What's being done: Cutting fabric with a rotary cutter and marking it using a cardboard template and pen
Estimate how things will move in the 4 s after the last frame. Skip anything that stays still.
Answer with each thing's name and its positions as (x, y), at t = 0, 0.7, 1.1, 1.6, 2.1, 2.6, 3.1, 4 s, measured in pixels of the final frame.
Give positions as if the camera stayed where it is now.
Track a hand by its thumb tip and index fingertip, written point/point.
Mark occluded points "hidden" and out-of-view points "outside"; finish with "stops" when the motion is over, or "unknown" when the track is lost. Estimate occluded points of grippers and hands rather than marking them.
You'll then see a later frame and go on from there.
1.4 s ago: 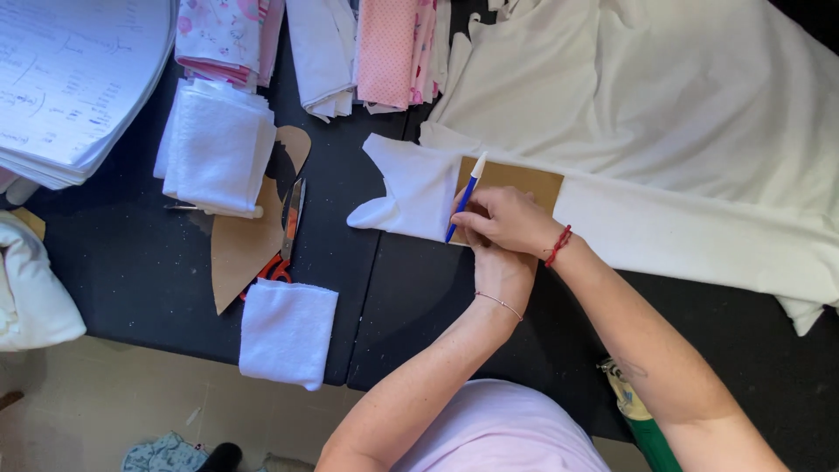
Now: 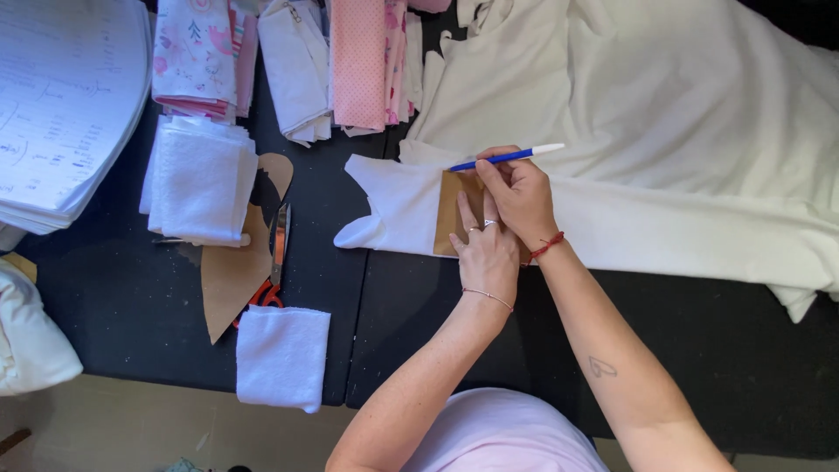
brown rectangular cardboard template: (482, 215) (494, 218) (515, 222) (599, 228) stops
blue pen with white cap: (507, 157) (609, 201) (570, 227) (667, 236) (661, 234) (727, 253) (711, 324) (741, 204)
left hand: (502, 237)/(510, 203) (519, 264)/(520, 204) (510, 255)/(520, 224) (525, 229)/(542, 227) (585, 232)/(596, 229) (630, 267)/(654, 212) (630, 269)/(652, 204) (631, 279)/(646, 215)
right hand: (479, 163)/(478, 158) (591, 218)/(577, 213) (550, 232)/(559, 237) (642, 239)/(659, 224) (642, 235)/(660, 225) (715, 240)/(723, 230) (695, 299)/(694, 294) (713, 201)/(714, 195)

